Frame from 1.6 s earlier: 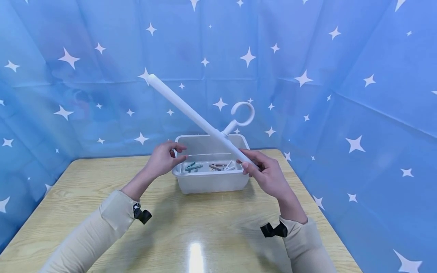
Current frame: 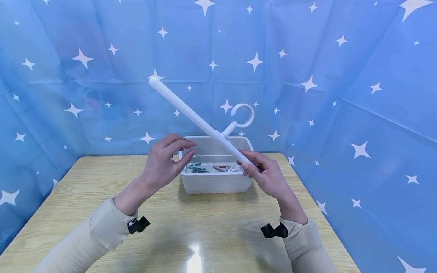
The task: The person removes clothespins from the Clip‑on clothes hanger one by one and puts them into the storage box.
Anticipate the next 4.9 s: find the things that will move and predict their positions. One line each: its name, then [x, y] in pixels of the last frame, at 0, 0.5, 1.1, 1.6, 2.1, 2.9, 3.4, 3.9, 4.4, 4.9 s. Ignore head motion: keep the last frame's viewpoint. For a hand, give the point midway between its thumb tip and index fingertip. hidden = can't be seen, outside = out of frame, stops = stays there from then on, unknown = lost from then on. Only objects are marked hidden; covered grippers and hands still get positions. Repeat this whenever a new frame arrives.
white plastic clothes hanger: [218, 136] [216, 138] [216, 140] [214, 145] [212, 150] [213, 160] [209, 164] [206, 170] [206, 177] [205, 186]
left hand: [200, 149] [202, 143] [210, 140] [209, 138] [208, 143] [208, 158] [203, 163] [200, 169] [199, 179] [199, 187]
right hand: [246, 160] [245, 161] [244, 162] [243, 164] [243, 166] [236, 167] [232, 171] [229, 175] [228, 181] [226, 188]

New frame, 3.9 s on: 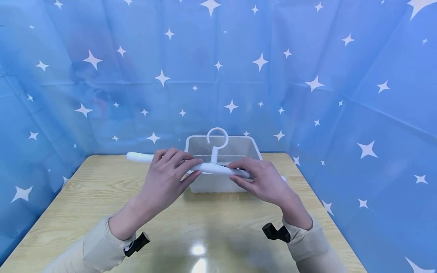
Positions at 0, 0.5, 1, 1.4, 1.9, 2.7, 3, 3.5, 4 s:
white plastic clothes hanger: [212, 168] [212, 175] [211, 184] [210, 191] [210, 196] [209, 211] [208, 216] [209, 224] [209, 232]
left hand: [206, 168] [205, 177] [206, 185] [204, 194] [204, 199] [204, 214] [204, 220] [204, 228] [204, 235]
right hand: [235, 174] [233, 180] [232, 186] [231, 195] [230, 200] [229, 213] [229, 218] [228, 226] [229, 233]

